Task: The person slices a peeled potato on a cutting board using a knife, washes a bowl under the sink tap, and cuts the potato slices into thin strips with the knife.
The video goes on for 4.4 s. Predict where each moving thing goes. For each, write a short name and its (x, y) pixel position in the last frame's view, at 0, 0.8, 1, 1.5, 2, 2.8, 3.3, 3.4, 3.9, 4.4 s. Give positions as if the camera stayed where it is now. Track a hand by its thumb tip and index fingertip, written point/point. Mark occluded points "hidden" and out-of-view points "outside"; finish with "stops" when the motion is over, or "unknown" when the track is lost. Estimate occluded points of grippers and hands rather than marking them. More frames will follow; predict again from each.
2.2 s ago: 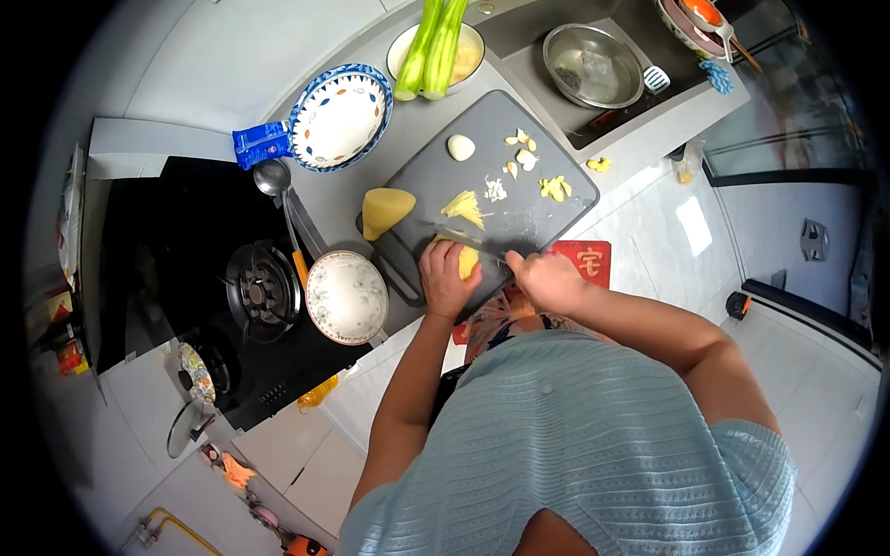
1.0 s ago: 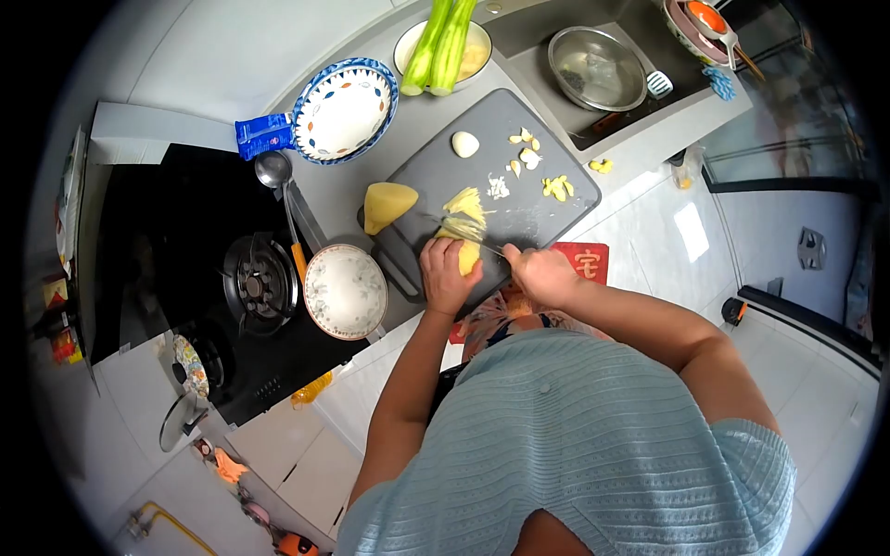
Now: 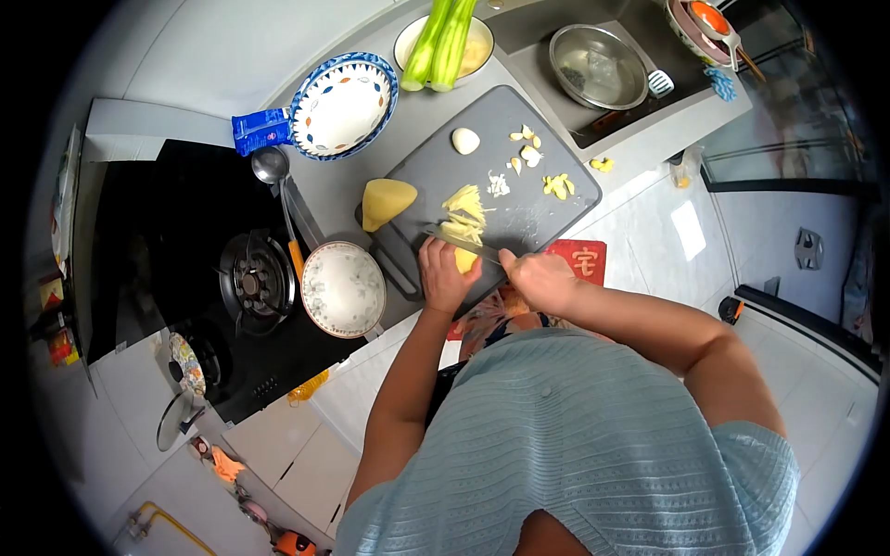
cleaver with black handle: (470, 246) (468, 242) (469, 239) (463, 240) (472, 240) (370, 295) (350, 318) (352, 322) (363, 306) (363, 337)
bunch of potato strips: (462, 231) (459, 235) (459, 233) (457, 237) (465, 234) (346, 308) (326, 302) (334, 285) stops
left hand: (474, 258)/(455, 239) (474, 259)/(458, 241) (474, 260)/(458, 242) (474, 259)/(457, 241) (472, 261)/(459, 243) (371, 326)/(305, 288) (344, 304)/(288, 282) (334, 295)/(284, 277) (377, 316)/(332, 280) (342, 288)/(302, 276)
right hand: (523, 282)/(515, 261) (513, 268)/(508, 252) (518, 271)/(511, 253) (515, 279)/(507, 258) (528, 271)/(515, 247) (401, 290)/(397, 286) (385, 296)/(376, 294) (390, 298)/(380, 295) (400, 295)/(387, 289) (399, 310)/(387, 306)

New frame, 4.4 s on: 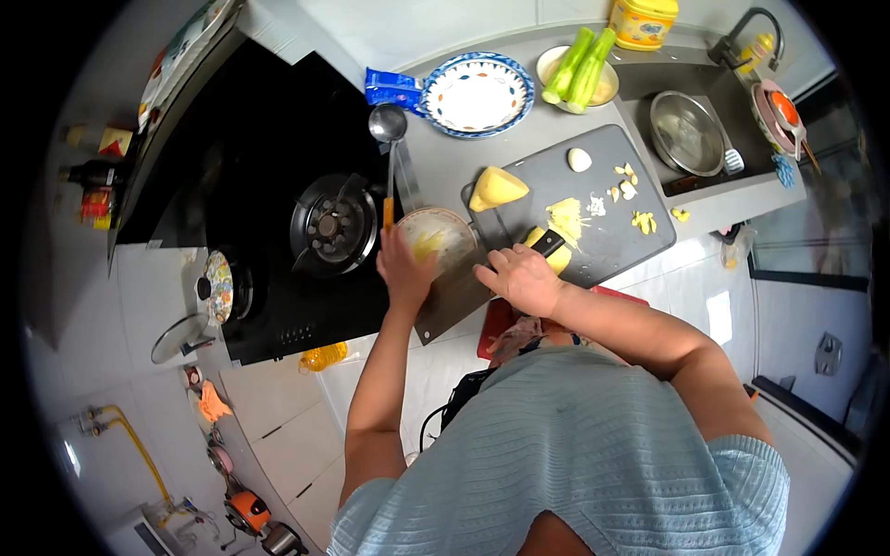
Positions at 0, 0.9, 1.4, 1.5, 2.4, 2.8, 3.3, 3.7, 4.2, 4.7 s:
cleaver with black handle: (453, 296) (704, 269) (701, 263) (694, 258) (683, 245) (717, 277) (735, 297) (732, 284) (700, 252) (696, 255)
peeled potato wedge: (496, 189) (496, 189) (496, 189) (496, 189) (506, 187) (574, 183) (622, 142) (614, 147) stops
left hand: (431, 254)/(398, 228) (567, 238)/(580, 211) (563, 219)/(567, 208) (553, 217)/(556, 205) (512, 201)/(507, 163) (583, 198)/(590, 162) (632, 155)/(634, 124) (619, 155)/(615, 124) (580, 230)/(582, 224) (479, 216)/(476, 212)
right hand: (497, 280)/(488, 273) (694, 323)/(699, 312) (695, 316)/(698, 307) (690, 311)/(693, 303) (683, 303)/(684, 293) (704, 328)/(707, 317) (716, 340)/(720, 334) (720, 332)/(724, 323) (698, 307)/(701, 296) (692, 309)/(693, 297)

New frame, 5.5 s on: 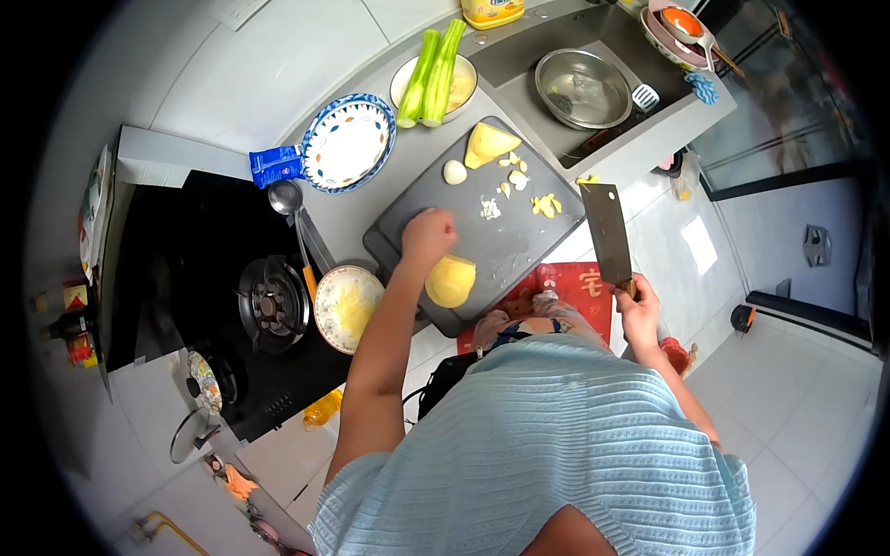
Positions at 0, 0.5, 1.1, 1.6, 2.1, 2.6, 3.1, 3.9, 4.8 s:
cleaver with black handle: (608, 231) (590, 212) (570, 211) (605, 223) (569, 217) (526, 225) (468, 252) (454, 263) (446, 261)
white floral bowl with brown rim: (349, 309) (348, 310) (377, 239) (380, 228) (333, 155) (347, 143) stops
bunch of potato strips: (355, 311) (354, 313) (383, 243) (385, 230) (338, 169) (353, 155) stops
left hand: (447, 232)/(447, 226) (327, 340)/(316, 337) (369, 277)/(381, 273) (373, 265)/(384, 260) (329, 191)/(339, 187) (338, 168)/(346, 174) (465, 301)/(449, 280) (471, 291)/(457, 268) (467, 286)/(455, 262)
right hand: (617, 291)/(615, 278) (606, 271)/(604, 259) (592, 269)/(590, 256) (615, 281)/(614, 271) (594, 276)/(590, 263) (565, 279)/(562, 266) (516, 285)/(506, 261) (513, 297)/(503, 276) (494, 296)/(489, 280)

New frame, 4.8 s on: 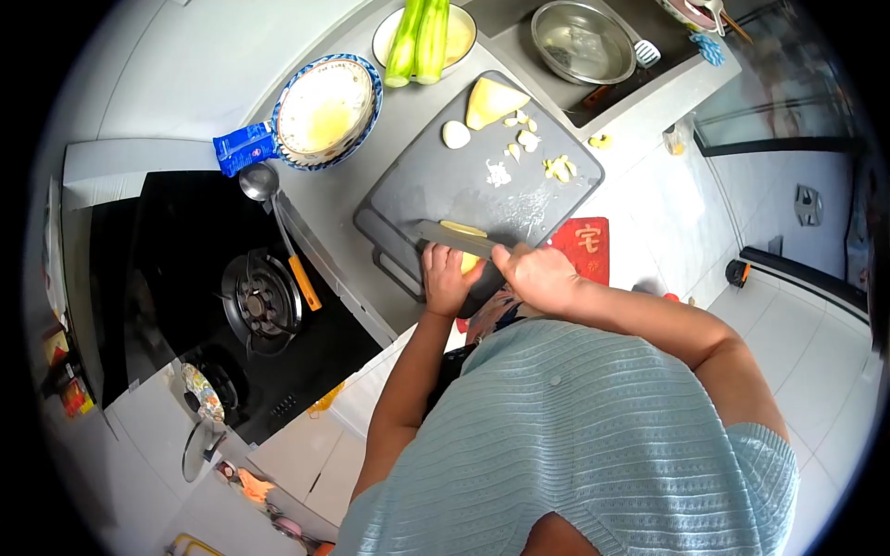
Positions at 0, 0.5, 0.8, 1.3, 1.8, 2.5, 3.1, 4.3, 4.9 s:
right hand: (516, 275)/(509, 257) (519, 263)/(508, 245) (535, 283)/(524, 262) (512, 254)/(502, 237) (513, 270)/(501, 248) (529, 274)/(514, 255) (508, 251)/(495, 233) (511, 284)/(501, 253) (500, 256)/(491, 239)

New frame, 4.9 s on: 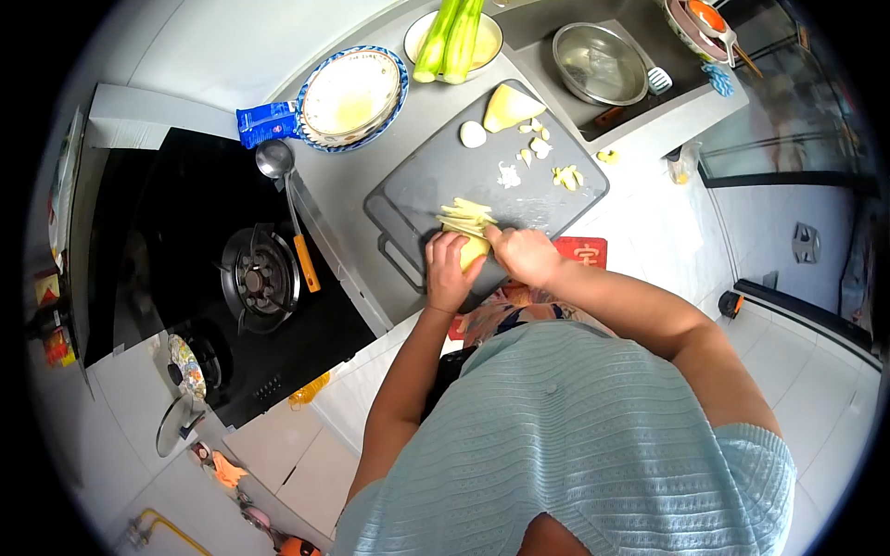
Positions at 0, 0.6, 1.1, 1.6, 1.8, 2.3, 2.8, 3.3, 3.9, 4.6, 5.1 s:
cleaver with black handle: (456, 222) (450, 212) (456, 223) (453, 215) (459, 231) (463, 233) (450, 233) (468, 235) (460, 225) (450, 233) (462, 243)
left hand: (480, 258)/(466, 237) (484, 258)/(451, 225) (482, 258)/(456, 235) stops
right hand: (504, 253)/(497, 236) (496, 247)/(493, 230) (505, 258)/(500, 242) (496, 250)/(494, 231) (510, 266)/(505, 249) (518, 270)/(511, 252) (506, 267)/(502, 256) (521, 272)/(517, 254) (506, 260)/(503, 247) (504, 267)/(500, 250) (513, 277)/(512, 258)

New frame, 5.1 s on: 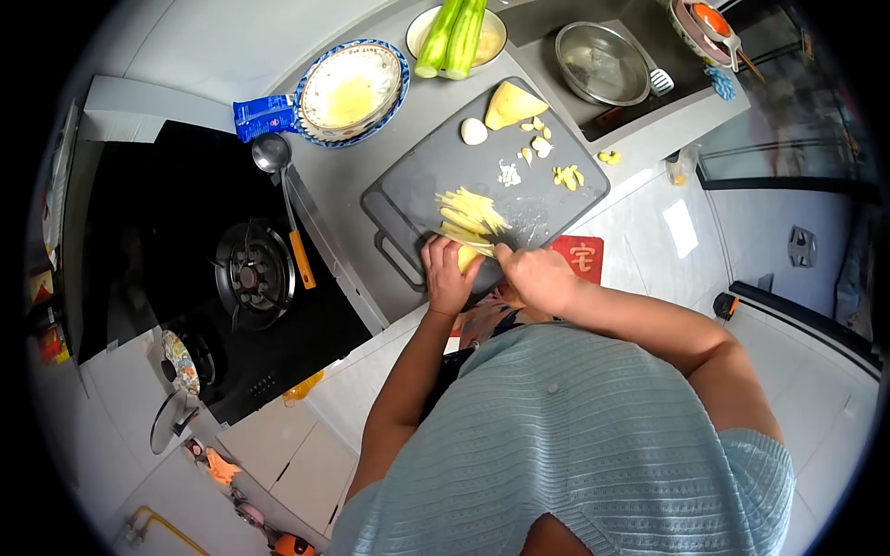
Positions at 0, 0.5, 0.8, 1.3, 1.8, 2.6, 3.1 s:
cleaver with black handle: (462, 242) (445, 230) (457, 238) (452, 228) (455, 236) (441, 229) (424, 129)
bunch of long potato strips: (464, 236) (464, 236) (464, 239) (461, 230) (464, 239) (469, 225) (399, 137)
left hand: (478, 259)/(460, 238) (476, 258)/(461, 238) (478, 260)/(461, 239) (477, 261)/(462, 239) (477, 260)/(461, 239) (402, 250)/(388, 237) (414, 173)/(365, 103)
right hand: (512, 277)/(512, 258) (498, 263)/(494, 248) (512, 273)/(506, 257) (497, 259)/(494, 245) (506, 276)/(505, 260) (529, 239)/(511, 222) (457, 118)/(428, 90)

